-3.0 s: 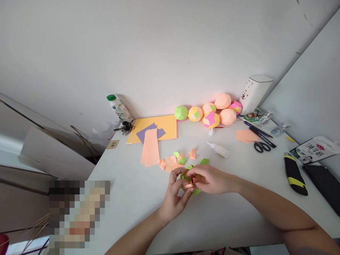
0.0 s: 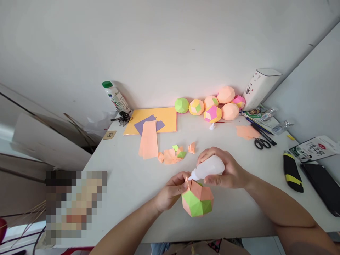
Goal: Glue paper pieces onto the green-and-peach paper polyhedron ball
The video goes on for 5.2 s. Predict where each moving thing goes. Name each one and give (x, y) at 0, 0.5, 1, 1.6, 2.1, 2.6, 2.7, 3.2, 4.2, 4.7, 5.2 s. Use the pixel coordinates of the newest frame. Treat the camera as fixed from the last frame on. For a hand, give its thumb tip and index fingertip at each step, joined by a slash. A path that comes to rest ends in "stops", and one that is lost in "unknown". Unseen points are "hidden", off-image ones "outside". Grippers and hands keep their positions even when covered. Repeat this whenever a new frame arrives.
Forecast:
green-and-peach paper polyhedron ball: (198, 199) (198, 201) (198, 202) (198, 201) (198, 201) (198, 201) (198, 201) (198, 201) (195, 195) (194, 193) (189, 182)
small white glue bottle: (209, 168) (209, 170) (209, 167) (210, 168) (210, 172) (209, 172) (209, 173) (208, 167) (211, 136) (209, 141) (213, 139)
left hand: (190, 183)/(189, 187) (190, 185)/(191, 187) (190, 185)/(191, 187) (190, 185)/(190, 189) (189, 184)/(192, 187) (189, 185)/(191, 187) (190, 184)/(191, 186) (189, 185)/(189, 188) (186, 180)/(187, 183) (186, 177)/(186, 181) (185, 174)/(186, 178)
right hand: (204, 183)/(205, 167) (208, 187)/(206, 170) (205, 181)/(205, 166) (204, 181)/(207, 169) (207, 187)/(205, 172) (207, 186)/(206, 172) (207, 188)/(205, 173) (205, 179)/(206, 168) (210, 139)/(215, 135) (209, 148)/(207, 148) (194, 171)/(191, 172)

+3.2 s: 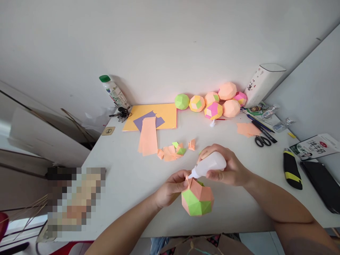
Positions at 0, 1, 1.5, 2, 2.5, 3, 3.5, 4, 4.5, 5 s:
green-and-peach paper polyhedron ball: (198, 198) (195, 191) (193, 189) (189, 178) (190, 176) (190, 181) (188, 182) stops
small white glue bottle: (210, 164) (212, 133) (209, 138) (213, 135) stops
left hand: (189, 182)/(189, 184) (186, 176)/(187, 180) (186, 174)/(186, 178) (185, 171)/(186, 175) (185, 171)/(186, 174) (184, 171)/(185, 176) stops
right hand: (205, 176)/(207, 165) (211, 136)/(215, 132) (209, 145)/(207, 145) (194, 168)/(191, 169) (191, 171)/(187, 168) (191, 172)/(190, 168) (191, 172)/(193, 171) (190, 170)/(190, 172) stops

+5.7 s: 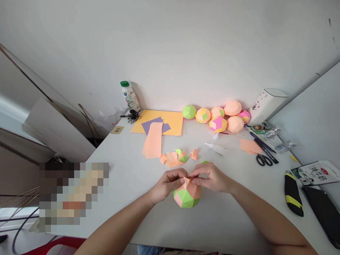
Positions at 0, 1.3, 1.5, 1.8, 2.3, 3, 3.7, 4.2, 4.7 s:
left hand: (185, 179)/(186, 185) (184, 176)/(184, 184) (185, 177)/(185, 184) (186, 179)/(184, 186) (188, 183)/(185, 190) (189, 185)/(185, 190) (188, 180)/(189, 188) (191, 186)/(192, 196) (186, 177)/(188, 186)
right hand: (192, 180)/(187, 179) (190, 181)/(189, 183) (190, 181)/(189, 183) (190, 181)/(190, 183) (190, 182)/(190, 183) (190, 184)/(190, 184) (191, 186)/(185, 177) (190, 187)/(184, 183) (190, 184)/(185, 179)

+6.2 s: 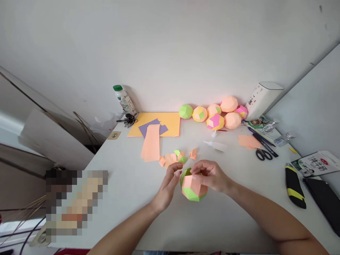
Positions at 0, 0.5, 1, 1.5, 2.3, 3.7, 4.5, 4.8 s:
green-and-peach paper polyhedron ball: (193, 184) (188, 174) (181, 173) stops
left hand: (179, 171)/(185, 168) (180, 166)/(192, 164) (170, 159)/(188, 162) (171, 156)/(188, 162) (171, 157)/(188, 163) (173, 157)/(190, 162) (177, 160)/(190, 169) (175, 159)/(192, 169)
right hand: (193, 177)/(191, 174) (193, 170)/(188, 171) (203, 157)/(205, 164) (196, 167)/(197, 172) (202, 168)/(199, 169) (201, 165)/(198, 164) (200, 166)/(199, 165) (198, 164)/(199, 164)

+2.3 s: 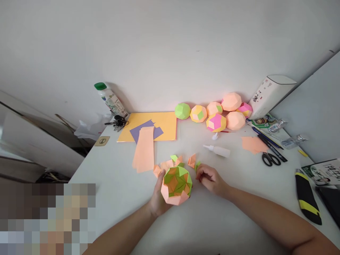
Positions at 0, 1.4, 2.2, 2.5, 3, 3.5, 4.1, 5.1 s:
green-and-peach paper polyhedron ball: (176, 185) (179, 182) (177, 183) (178, 184) (179, 193) (184, 187) (184, 184) (186, 183)
left hand: (166, 169)/(186, 175) (168, 169)/(188, 173) (173, 172)/(189, 182) (171, 170)/(191, 182) (174, 172)/(195, 192) (171, 177)/(192, 177) (168, 182)/(190, 175) (176, 183)/(179, 166)
right hand: (202, 180)/(199, 181) (200, 176)/(198, 175) (199, 177)/(199, 177) (197, 176)/(199, 175) (192, 208)/(188, 192) (191, 208)/(193, 197) (197, 173)/(192, 165) (196, 177)/(194, 179)

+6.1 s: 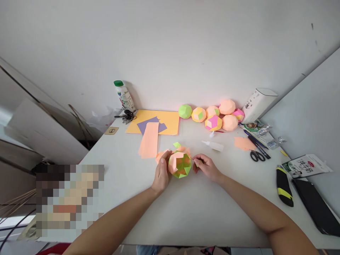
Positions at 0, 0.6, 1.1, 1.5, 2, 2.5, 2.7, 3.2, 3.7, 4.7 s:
green-and-peach paper polyhedron ball: (180, 164) (180, 152) stops
small white glue bottle: (214, 146) (214, 146) (214, 146) (214, 146) (214, 146) (213, 144) (213, 144) (215, 144) (197, 163) (197, 166)
left hand: (163, 157)/(172, 151) (184, 187)/(177, 198) (185, 173)/(189, 176) (188, 180)/(192, 176) (190, 183)/(190, 183) (189, 180)/(186, 183) (189, 182)/(186, 184) (187, 179)/(184, 183) (188, 180)/(186, 185) (189, 181)/(186, 187)
right hand: (195, 159)/(193, 160) (192, 163)/(191, 165) (192, 161)/(191, 163) (192, 174)/(185, 171) (190, 194)/(181, 175) (213, 148)/(214, 141) (212, 148)/(213, 142) (217, 140)/(211, 141) (193, 166)/(195, 161) (190, 172)/(194, 165)

